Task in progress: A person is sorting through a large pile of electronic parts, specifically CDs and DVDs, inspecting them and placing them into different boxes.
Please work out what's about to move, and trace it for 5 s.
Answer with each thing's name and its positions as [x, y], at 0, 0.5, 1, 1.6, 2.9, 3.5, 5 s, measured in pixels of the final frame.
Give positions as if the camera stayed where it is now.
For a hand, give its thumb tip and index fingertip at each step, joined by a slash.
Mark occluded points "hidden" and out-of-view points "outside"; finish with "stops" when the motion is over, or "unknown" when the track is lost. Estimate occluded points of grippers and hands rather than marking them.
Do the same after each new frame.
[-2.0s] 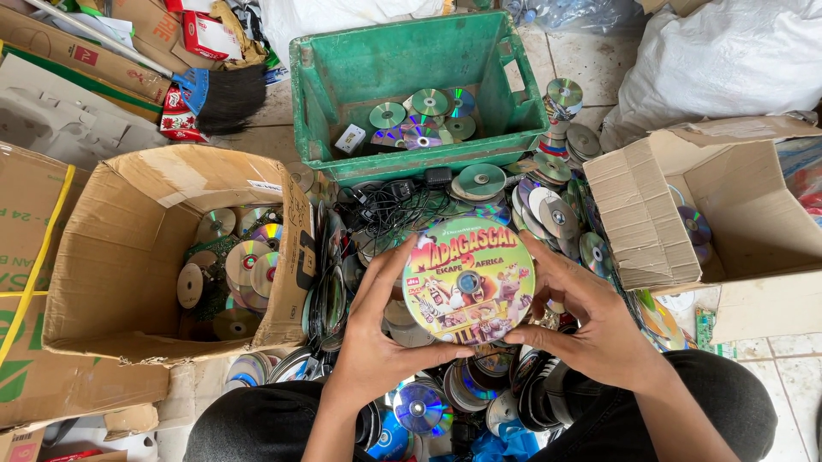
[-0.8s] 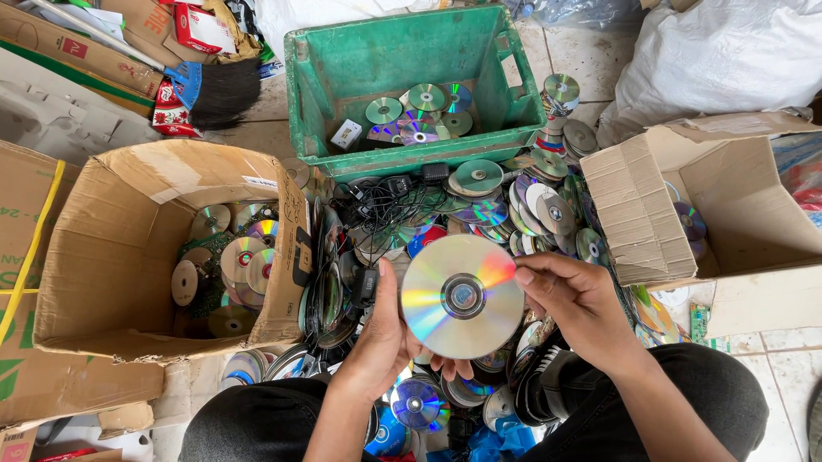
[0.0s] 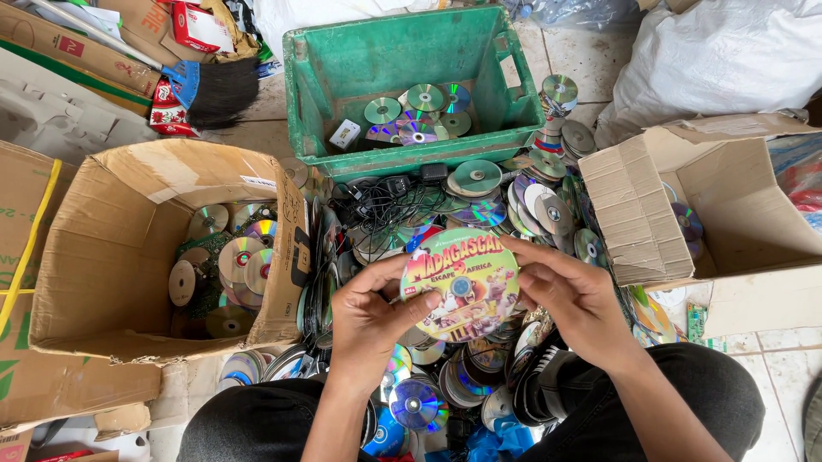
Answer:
Madagascar 2 movie disc: [460, 285] [504, 256] [708, 243] [761, 246] hidden hidden hidden
red and blue motherboard driver disc: [424, 237] [424, 237] [424, 237] [424, 237] [424, 237] [424, 237] [420, 255]
left hand: [436, 301]/[419, 261] [478, 260]/[452, 213] [716, 254]/[678, 184] [754, 236]/[738, 208] [594, 197]/[606, 189] [397, 263]/[403, 252] [414, 259]/[406, 258]
right hand: [525, 280]/[504, 245] [556, 259]/[546, 211] [746, 260]/[748, 231] [788, 276]/[790, 271] [654, 211]/[651, 217] [456, 244]/[454, 241] [412, 285]/[429, 239]

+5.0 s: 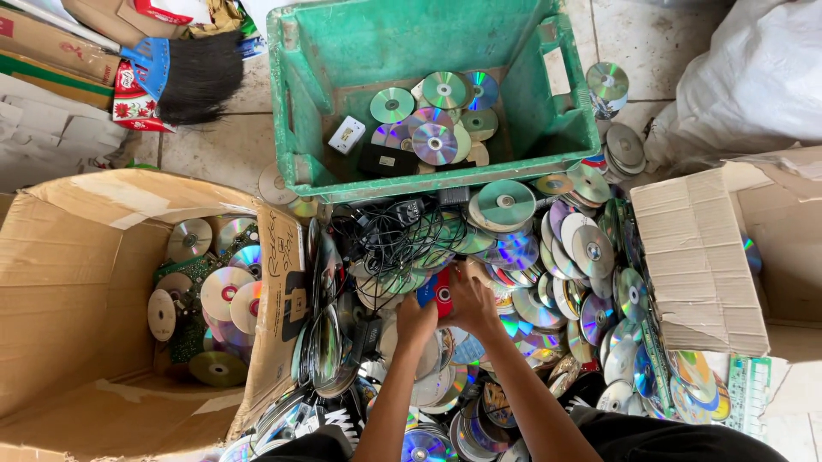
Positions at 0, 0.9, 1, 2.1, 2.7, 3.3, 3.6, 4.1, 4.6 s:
red and blue motherboard driver disc: [441, 294] [441, 284] [441, 285] [447, 295] [454, 360] outside outside outside [511, 461]
left hand: [435, 306]/[425, 298] [438, 309]/[428, 294] [438, 308]/[428, 295] [431, 307]/[430, 315] [447, 388]/[424, 322] outside/[448, 399] outside/[465, 427] outside/[462, 429] outside/[459, 407]
right hand: [431, 330]/[450, 274] [438, 321]/[449, 270] [438, 322]/[449, 270] [439, 322]/[436, 319] [528, 364]/[503, 375] outside/[577, 433] outside/[600, 420] outside/[594, 430] outside/[579, 409]

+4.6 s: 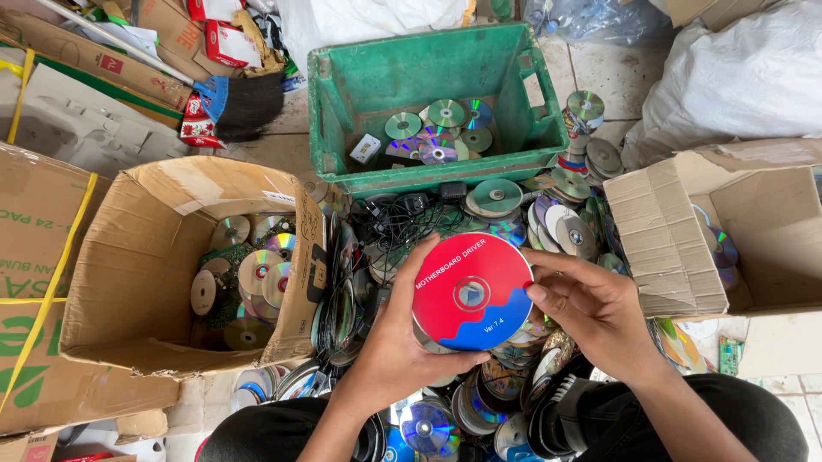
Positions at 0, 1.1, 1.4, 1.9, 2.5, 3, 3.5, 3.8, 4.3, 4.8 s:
red and blue motherboard driver disc: [471, 293] [475, 281] [465, 275] [393, 252] [227, 258] hidden hidden hidden hidden hidden
left hand: [485, 356]/[431, 239] [489, 349]/[424, 226] [479, 329]/[423, 229] [401, 306]/[333, 228] [252, 294]/[182, 287] [204, 299]/[172, 312] [242, 294]/[230, 298] [342, 280]/[348, 269] [446, 317]/[443, 296] [459, 289]/[452, 281]
right hand: [534, 296]/[519, 256] [551, 259]/[515, 233] [515, 281]/[506, 232] [440, 264]/[443, 213] [268, 261]/[267, 224] [218, 261]/[218, 249] [254, 278]/[253, 280] [357, 275]/[349, 273] [462, 281]/[459, 277] [463, 273]/[459, 268]

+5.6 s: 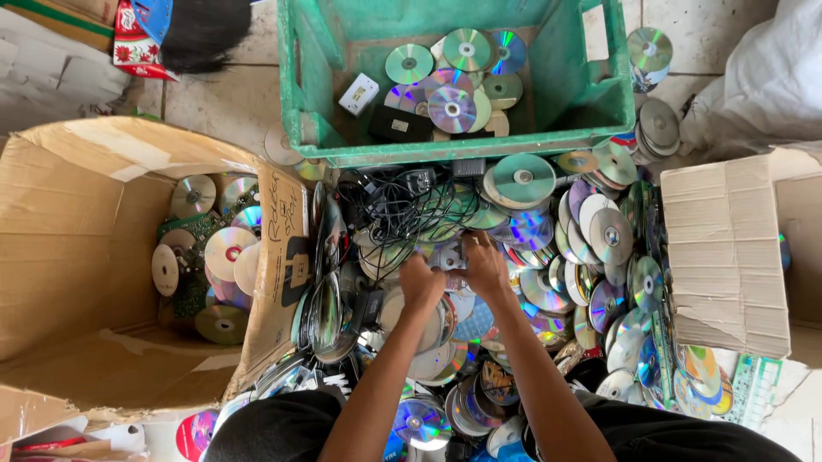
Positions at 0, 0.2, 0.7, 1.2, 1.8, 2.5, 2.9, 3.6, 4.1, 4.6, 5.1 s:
Nusantara Tour & Travel disc: [448, 257] [449, 258] [451, 259] [480, 334] [488, 382] [508, 448] [500, 425] [503, 426] [502, 434] [489, 408] [484, 408]
left hand: [440, 272]/[435, 268] [434, 271]/[425, 265] [452, 272]/[437, 262] [483, 352]/[470, 308] [483, 413]/[458, 345] outside/[474, 401] outside/[452, 408] outside/[453, 403] outside/[466, 394] [419, 386]/[480, 455] [428, 404]/outside
right hand: [449, 273]/[463, 237] [441, 270]/[462, 241] [464, 258]/[478, 244] [523, 330]/[530, 298] [552, 441]/[563, 436] outside/[611, 388] outside/[604, 375] outside/[608, 386] outside [582, 441]/[567, 443] [565, 429]/[552, 423]

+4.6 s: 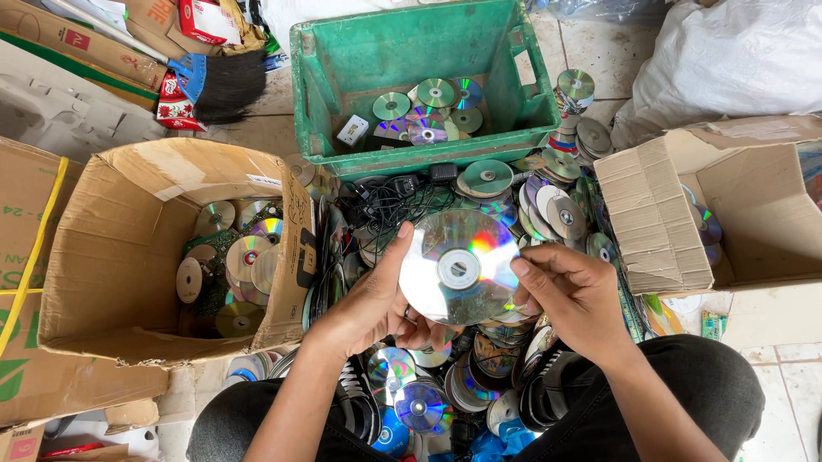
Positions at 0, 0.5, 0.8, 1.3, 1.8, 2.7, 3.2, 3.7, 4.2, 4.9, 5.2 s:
Nusantara Tour & Travel disc: [459, 268] [456, 272] [461, 279] [468, 250] [461, 221] [431, 136] [424, 140] stops
left hand: [406, 226]/[457, 306] [411, 231]/[462, 306] [429, 264]/[462, 320] [437, 298]/[427, 199] [443, 266]/[420, 177] [435, 143]/[397, 122] [419, 135]/[424, 132] [425, 157]/[429, 170] [409, 292]/[401, 275] [403, 280]/[396, 268] [398, 265]/[399, 261]
right hand: [519, 266]/[511, 273] [510, 268]/[502, 269] [510, 268]/[499, 266] [541, 254]/[524, 218] [510, 233]/[511, 198] [444, 147]/[460, 129] [452, 133]/[445, 134] [443, 153]/[436, 167] [467, 252]/[459, 251] [454, 276]/[451, 265] [442, 280]/[440, 250]

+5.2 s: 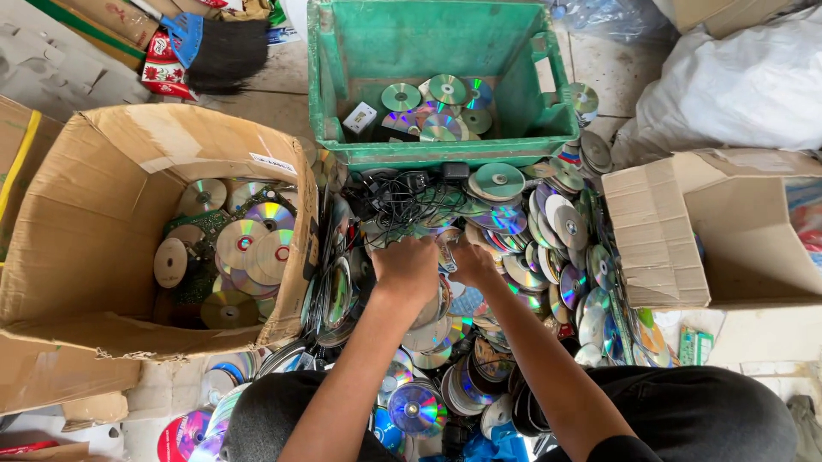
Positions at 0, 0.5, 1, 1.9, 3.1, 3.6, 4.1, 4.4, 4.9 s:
cartoon disc labeled 124 Rahasia Hidup: hidden hidden hidden [494, 213] [477, 238] [514, 271] [538, 277] [535, 279] [526, 278]
left hand: [424, 261]/[422, 256] [439, 254]/[435, 248] [454, 249]/[446, 236] [491, 231]/[488, 202] [483, 248]/[431, 166] [519, 280]/[480, 193] [531, 343]/[513, 215] [533, 346]/[511, 221] [529, 345]/[509, 221]
right hand: [449, 279]/[448, 248] [450, 286]/[452, 237] [438, 285]/[445, 233] [511, 272]/[490, 155] [526, 305]/[529, 228] [520, 319]/[541, 215] [536, 347]/[562, 213] [529, 345]/[557, 217] [529, 339]/[553, 219]

